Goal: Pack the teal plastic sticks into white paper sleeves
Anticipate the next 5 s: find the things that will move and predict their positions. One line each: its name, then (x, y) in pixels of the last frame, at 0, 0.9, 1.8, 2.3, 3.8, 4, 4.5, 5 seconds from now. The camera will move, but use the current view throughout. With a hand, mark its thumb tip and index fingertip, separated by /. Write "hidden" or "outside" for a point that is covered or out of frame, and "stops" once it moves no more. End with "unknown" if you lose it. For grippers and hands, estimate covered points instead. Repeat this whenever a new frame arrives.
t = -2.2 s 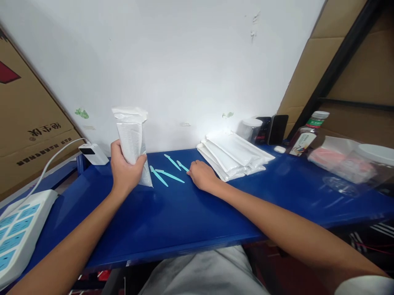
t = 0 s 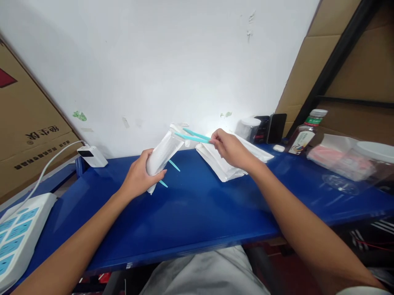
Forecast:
white padded sleeve: (163, 155) (176, 167) (174, 169) (125, 147) (149, 150) (156, 151) (154, 150) (156, 153)
teal plastic sticks: (195, 136) (203, 158) hidden hidden hidden hidden hidden hidden
teal plastic sticks: (174, 165) (174, 165) (174, 165) (174, 165) (174, 171) (178, 173) (178, 167) (194, 138)
left hand: (166, 171)/(157, 152) (166, 177)/(170, 159) (169, 179)/(170, 159) (135, 149)/(127, 148) (160, 163)/(147, 151) (166, 169)/(153, 152) (161, 168)/(147, 146) (155, 171)/(148, 147)
right hand: (212, 140)/(215, 145) (203, 155)/(204, 163) (196, 167)/(189, 170) (185, 163)/(179, 159) (182, 175)/(187, 177) (187, 176)/(193, 179) (194, 168)/(196, 169) (210, 142)/(213, 146)

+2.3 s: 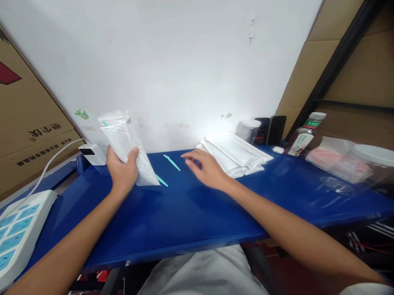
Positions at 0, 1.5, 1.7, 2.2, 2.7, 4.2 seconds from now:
white padded sleeve: (126, 146) (150, 149) (157, 150) (155, 149) (157, 152) (170, 157)
teal plastic sticks: (172, 162) (174, 170) (178, 173) (179, 166) (195, 138) hidden
left hand: (137, 147)/(129, 147) (161, 162)/(148, 150) (166, 168)/(154, 151) (162, 167)/(148, 145) (156, 170)/(149, 146) (172, 167)/(165, 154)
right hand: (186, 162)/(180, 159) (182, 174)/(187, 177) (187, 176)/(192, 179) (194, 168)/(196, 169) (210, 143)/(213, 146) (186, 161)/(186, 166)

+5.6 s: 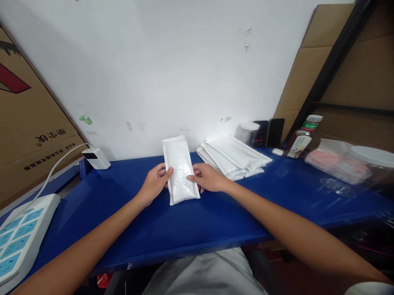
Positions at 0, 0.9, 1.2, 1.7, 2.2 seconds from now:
white padded sleeve: (230, 152) (230, 152) (230, 152) (227, 150) (222, 146)
left hand: (175, 168)/(173, 165) (183, 192)/(185, 174) (181, 189)/(182, 175) (176, 180)/(178, 169) (171, 175)/(168, 167)
right hand: (184, 178)/(189, 178) (184, 176)/(180, 174) (208, 150)/(206, 151) (223, 151)/(237, 148) (220, 141)/(226, 148)

